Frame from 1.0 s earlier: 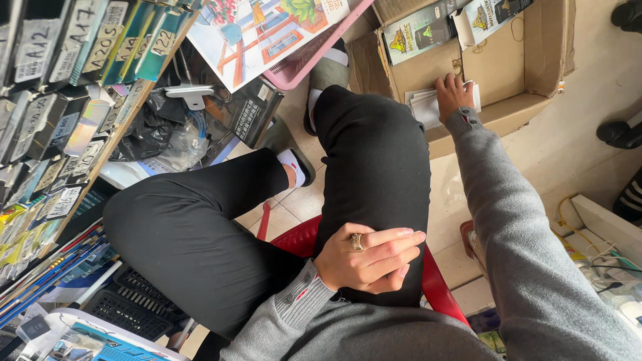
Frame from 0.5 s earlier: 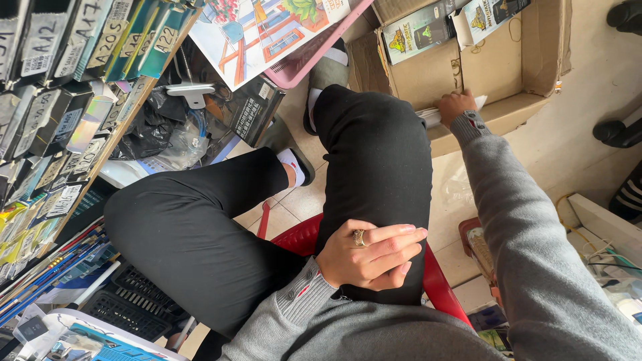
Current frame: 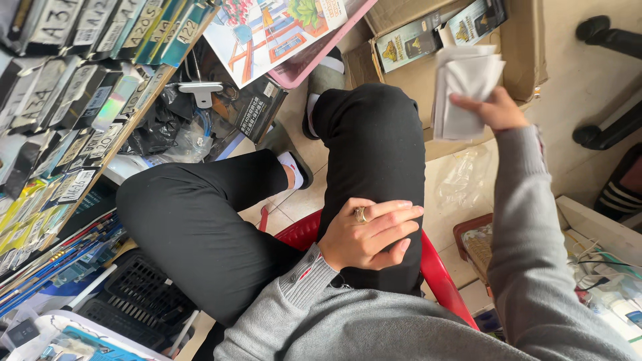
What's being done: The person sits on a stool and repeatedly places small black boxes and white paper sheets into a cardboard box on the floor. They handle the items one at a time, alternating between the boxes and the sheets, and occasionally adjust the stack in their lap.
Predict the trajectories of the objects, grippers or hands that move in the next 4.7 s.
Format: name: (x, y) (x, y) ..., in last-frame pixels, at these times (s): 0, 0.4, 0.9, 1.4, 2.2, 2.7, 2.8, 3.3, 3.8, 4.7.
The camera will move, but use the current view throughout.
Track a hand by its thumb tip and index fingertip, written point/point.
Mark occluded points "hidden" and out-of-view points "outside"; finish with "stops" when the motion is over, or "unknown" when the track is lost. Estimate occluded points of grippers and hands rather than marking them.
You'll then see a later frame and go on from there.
stack of white paper sheets: (465, 92) (515, 143) (302, 257) (255, 245) (254, 225) (225, 226) (221, 228) (221, 228) (250, 202) (230, 230)
left hand: (407, 237)/(412, 229) (383, 258)/(392, 245) (243, 271)/(259, 166) (215, 203)/(238, 164) (203, 194)/(231, 162) (180, 205)/(192, 167) (183, 212)/(172, 174) (193, 204)/(164, 179) (193, 224)/(187, 175) (214, 230)/(167, 163)
right hand: (455, 101)/(460, 89) (513, 159)/(499, 119) (312, 243)/(310, 209) (273, 294)/(274, 245) (281, 251)/(251, 247) (258, 277)/(262, 212) (260, 274)/(260, 205) (258, 265)/(242, 220) (293, 223)/(280, 191) (276, 243)/(245, 237)

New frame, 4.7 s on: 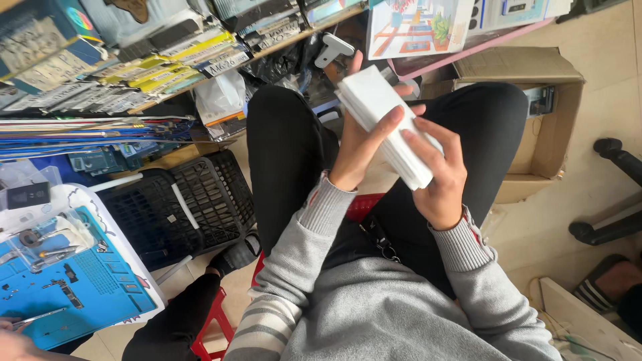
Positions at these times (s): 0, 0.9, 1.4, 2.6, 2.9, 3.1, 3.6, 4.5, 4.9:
stack of white paper sheets: (387, 126) (380, 128) (478, 110) (424, 115) (428, 111) (426, 111) (423, 129) (277, 246) (269, 240)
small black printed box with open flap: (539, 100) (539, 100) (539, 100) (538, 98) (534, 100) (532, 99) (541, 100) (387, 231) (352, 260)
left hand: (396, 111)/(358, 56) (352, 87)/(390, 77) (412, 118)/(389, 72) (434, 107)/(404, 72) (436, 101)/(408, 71) (433, 101)/(406, 73) (427, 117)/(407, 84) (262, 253)/(226, 189) (255, 245)/(223, 198)
right hand: (408, 158)/(412, 129) (392, 175)/(411, 141) (490, 136)/(502, 117) (524, 126)/(541, 103) (529, 121)/(531, 84) (526, 119)/(525, 89) (522, 112)/(567, 87) (353, 269)/(371, 228) (344, 297)/(344, 255)

